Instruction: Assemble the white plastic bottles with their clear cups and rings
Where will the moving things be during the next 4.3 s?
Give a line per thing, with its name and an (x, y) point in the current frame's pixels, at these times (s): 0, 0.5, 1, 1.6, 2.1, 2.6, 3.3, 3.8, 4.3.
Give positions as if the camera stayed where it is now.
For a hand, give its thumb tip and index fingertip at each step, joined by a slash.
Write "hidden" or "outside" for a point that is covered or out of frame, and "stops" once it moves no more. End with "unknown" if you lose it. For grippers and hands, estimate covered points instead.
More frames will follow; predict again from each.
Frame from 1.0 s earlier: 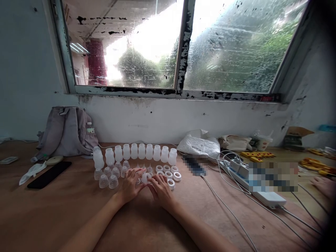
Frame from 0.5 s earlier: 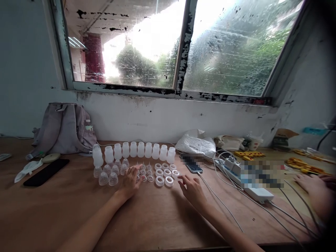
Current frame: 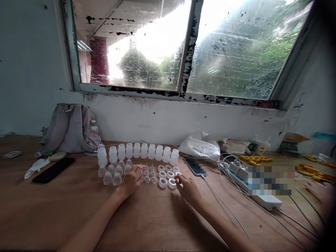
white plastic bottle: (102, 157) (102, 158) (142, 158) (159, 176) (160, 173) (157, 181) (160, 173) (159, 174) (145, 167)
clear domed cup: (101, 148) (100, 147) (127, 151) (133, 177) (126, 179) stops
white plastic ring: (102, 152) (101, 151) (133, 153) (150, 176) (153, 169) (150, 178) (150, 171) (145, 176) (153, 192)
clear silicone nipple: hidden hidden hidden (144, 176) (149, 167) (147, 168) (145, 172) (141, 176) (153, 188)
left hand: (144, 174)/(146, 168) (105, 147)/(100, 140) (131, 155)/(128, 147) (131, 182)/(132, 173) (130, 180)/(131, 172) (147, 178)/(151, 176) (152, 174)/(150, 168) (141, 168)/(140, 180) (153, 183)/(148, 188)
right hand: (177, 181)/(175, 180) (159, 174)/(155, 171) (152, 177)/(157, 162) (165, 182)/(163, 171) (162, 177)/(161, 167) (159, 187)/(154, 173) (164, 176)/(159, 165) (162, 177)/(159, 166) unknown

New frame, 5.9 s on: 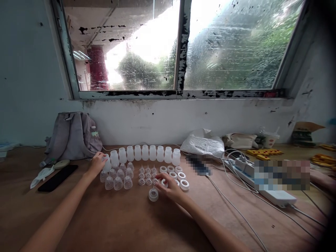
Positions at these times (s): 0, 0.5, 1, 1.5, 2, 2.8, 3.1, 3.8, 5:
white plastic ring: (153, 195) (153, 195) (153, 187) (151, 187) (149, 185) (136, 172) (136, 173) (140, 178) (189, 177)
clear silicone nipple: (153, 191) (154, 191) (153, 184) (154, 185) (156, 184) hidden hidden hidden (147, 166)
left hand: (107, 158)/(107, 156) (148, 178)/(152, 176) (154, 193)/(156, 179) (155, 193)/(154, 182) (149, 188)/(152, 180) (139, 176)/(138, 168) (139, 176)/(139, 168) (144, 181)/(145, 172) (140, 178)/(143, 175)
right hand: (157, 183)/(155, 179) (155, 193)/(155, 190) (155, 186)/(158, 188) (156, 185)/(157, 187) (157, 189)/(158, 187) (147, 165)/(147, 161) (146, 166)/(148, 161) (145, 180)/(144, 180) (183, 172)/(185, 170)

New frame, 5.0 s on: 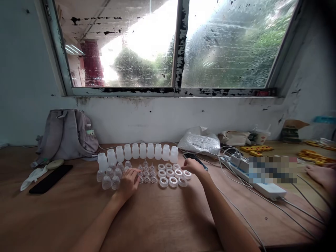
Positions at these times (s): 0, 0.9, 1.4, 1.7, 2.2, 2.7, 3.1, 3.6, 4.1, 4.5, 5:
white plastic ring: (163, 182) (162, 182) (162, 185) (153, 178) (148, 189) (146, 183) (146, 177) (148, 179) (148, 179) (145, 179) (145, 178)
clear silicone nipple: (141, 180) (143, 179) (146, 190) (146, 190) (147, 187) (145, 181) (146, 176) (148, 178) (148, 178) (145, 178) (145, 175)
left hand: (139, 177)/(142, 173) (144, 180)/(146, 176) (147, 182)/(149, 179) (142, 176)/(144, 174) (145, 182)/(146, 180) (144, 177)/(145, 180) (142, 175)/(145, 173) (144, 189)/(149, 176) (147, 185)/(150, 175) (144, 180)/(146, 176) (142, 177)/(143, 173)
right hand: (181, 169)/(183, 167) (162, 182)/(160, 181) (162, 189)/(162, 184) (157, 186)/(156, 183) (154, 189)/(150, 185) (149, 187)/(147, 181) (149, 178)/(149, 177) (152, 179)/(153, 176) (153, 179)/(154, 177) (149, 180)/(149, 179) (149, 172)/(149, 169)

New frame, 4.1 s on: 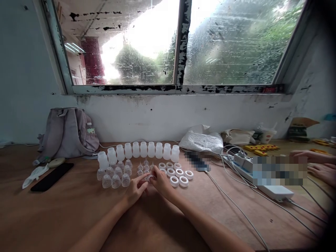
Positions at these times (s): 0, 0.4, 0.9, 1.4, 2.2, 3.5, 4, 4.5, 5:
white plastic bottle: (103, 160) (103, 160) (103, 160) (103, 160) (103, 160) (127, 162) (139, 181) stops
white plastic ring: (148, 178) (145, 178) (145, 177) (143, 178) (138, 170) (151, 166) (149, 177) (150, 180) (148, 180)
clear silicone nipple: (148, 177) (145, 177) (145, 174) (143, 176) (139, 169) (154, 166) (152, 175) (154, 180) (153, 180)
left hand: (147, 184)/(151, 174) (144, 180)/(146, 175) (142, 176)/(143, 172) (145, 182)/(145, 173) (139, 174)/(141, 168) (129, 165)/(126, 156) (142, 186)/(142, 173) (143, 189)/(144, 177) (143, 189)/(144, 176)
right hand: (154, 179)/(154, 176) (149, 179)/(149, 179) (149, 172)/(149, 168) (148, 171)/(151, 175) (147, 175)/(147, 171) (151, 171)/(153, 162) (148, 184)/(148, 173) (152, 179)/(152, 176) (152, 175)/(155, 179)

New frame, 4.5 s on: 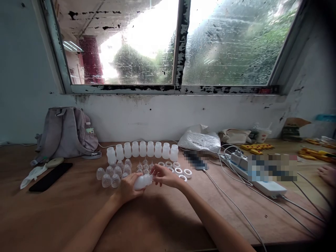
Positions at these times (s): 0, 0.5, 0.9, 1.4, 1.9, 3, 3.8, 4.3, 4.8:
white plastic bottle: (141, 183) (140, 182) (140, 181) (140, 182) (143, 180) (149, 172) (146, 184) (146, 185) (144, 191)
clear domed cup: (125, 180) (125, 180) (125, 180) (125, 180) (125, 180) (132, 173) (130, 177) (131, 180) (132, 183)
white plastic ring: (150, 179) (148, 179) (146, 176) (144, 174) (145, 172) (143, 165) (136, 180) (135, 181) (135, 185)
clear silicone nipple: (153, 178) (152, 178) (150, 175) (145, 172) (146, 170) (140, 161) (132, 177) (132, 180) (132, 183)
left hand: (142, 188)/(143, 175) (143, 187)/(143, 175) (145, 186)/(144, 175) (147, 187)/(146, 175) (146, 184)/(144, 171) (125, 167)/(129, 167) (124, 168)/(130, 170) (123, 171)/(128, 175) (124, 175)/(129, 179)
right hand: (151, 178)/(152, 175) (152, 174)/(155, 178) (148, 181)/(145, 171) (145, 179)/(142, 171) (144, 177)/(144, 170) (149, 173)/(150, 167) (146, 177)/(143, 177) (147, 176)/(143, 180) (148, 186)/(143, 184)

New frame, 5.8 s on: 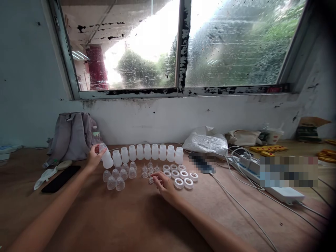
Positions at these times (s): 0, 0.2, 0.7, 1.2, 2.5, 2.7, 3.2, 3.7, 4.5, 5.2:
white plastic ring: (167, 174) (167, 174) (167, 174) (166, 174) (150, 182) (151, 186) (152, 186) (153, 182) (157, 180) (156, 181)
clear silicone nipple: (151, 181) (151, 181) (151, 181) (151, 180) (143, 175) (149, 183) (151, 183) (152, 178) (156, 178) (156, 179)
left hand: (106, 148)/(101, 144) (107, 153)/(103, 150) (111, 153)/(106, 148) (155, 179)/(154, 176) (143, 173)/(145, 175) (149, 179)/(151, 181) (150, 181)/(152, 182) (149, 173)/(152, 174) (153, 185)/(158, 178) (153, 183)/(154, 178)
right hand: (154, 177)/(151, 178) (154, 178)/(150, 179) (159, 172)/(156, 172) (168, 171)/(166, 171) (153, 187)/(150, 177) (154, 192)/(149, 182) (154, 192)/(150, 182) (156, 179)/(155, 178) (160, 179)/(158, 174) (158, 181)/(154, 177)

